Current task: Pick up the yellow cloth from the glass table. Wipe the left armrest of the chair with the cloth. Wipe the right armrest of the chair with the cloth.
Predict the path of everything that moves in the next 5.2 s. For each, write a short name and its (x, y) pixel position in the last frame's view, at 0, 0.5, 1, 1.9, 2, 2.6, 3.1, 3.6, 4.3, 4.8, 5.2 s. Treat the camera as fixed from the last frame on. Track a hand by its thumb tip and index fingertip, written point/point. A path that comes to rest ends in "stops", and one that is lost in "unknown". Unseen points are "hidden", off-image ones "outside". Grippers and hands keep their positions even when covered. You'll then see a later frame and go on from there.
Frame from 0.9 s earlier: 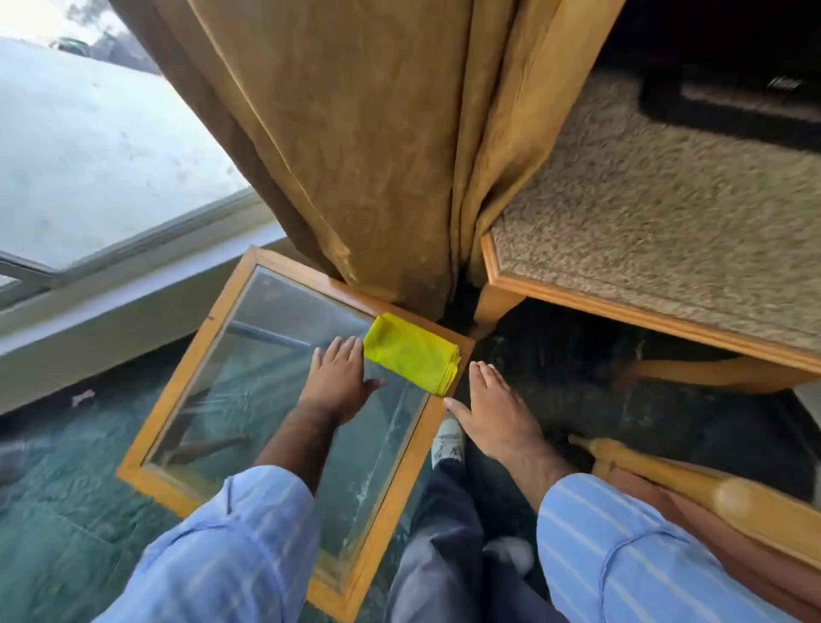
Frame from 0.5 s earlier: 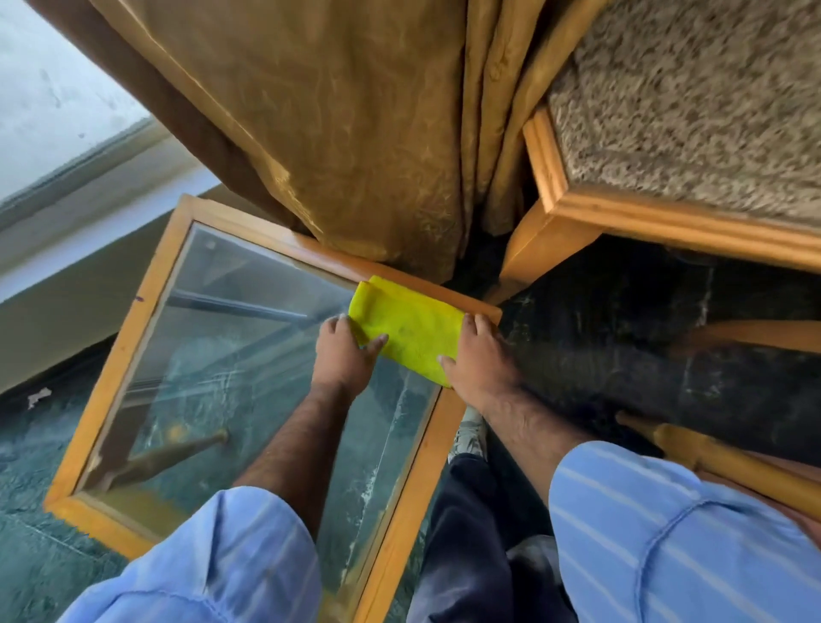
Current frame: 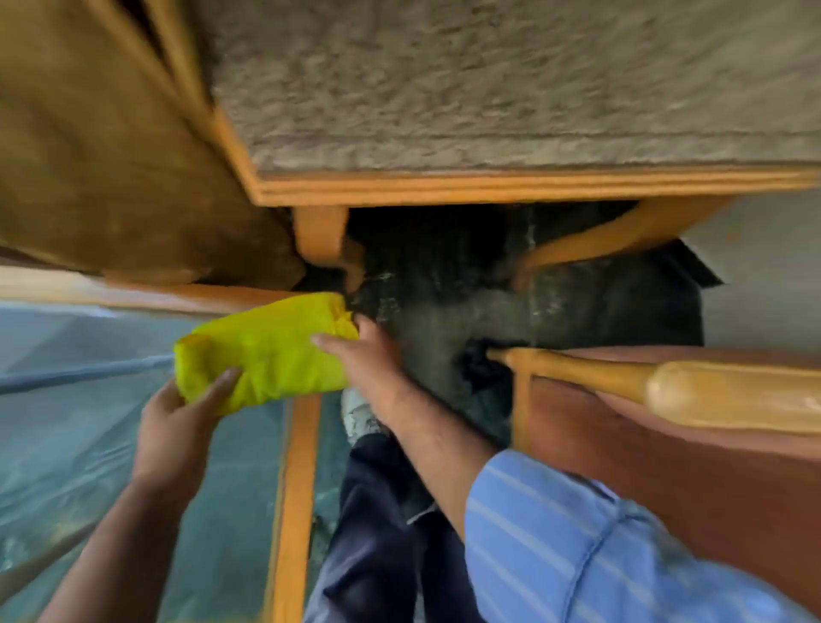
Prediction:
folded yellow cloth: (267, 351) (808, 398) outside outside (806, 411) outside (726, 396) outside outside outside outside
left hand: (249, 382)/(247, 388) (687, 374)/(665, 383) outside (801, 444)/outside (744, 445)/(777, 390) outside (688, 436)/(707, 373) outside outside outside outside
right hand: (318, 344)/(333, 336) outside outside outside outside outside outside outside outside outside outside

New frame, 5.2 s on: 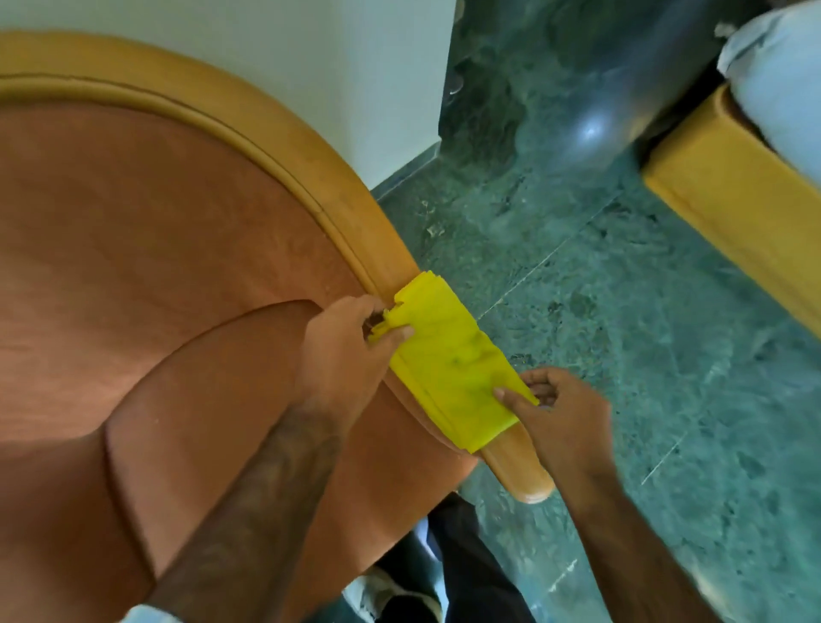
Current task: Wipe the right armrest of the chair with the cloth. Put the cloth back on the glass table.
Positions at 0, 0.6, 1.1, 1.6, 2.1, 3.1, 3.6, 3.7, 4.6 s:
folded yellow cloth: (449, 362) (424, 312) (504, 443) (416, 291) (500, 428) (415, 344) (6, 601) outside outside
left hand: (412, 325)/(387, 303) (393, 256)/(388, 186) (396, 265)/(391, 184) (400, 267)/(392, 186) (404, 269)/(392, 184) (366, 331)/(332, 303) outside outside outside
right hand: (491, 385)/(521, 364) (383, 315)/(436, 270) (483, 475)/(515, 414) (366, 293)/(412, 254) (477, 449)/(519, 399) (446, 351)/(462, 343) (51, 561)/(80, 499) outside outside

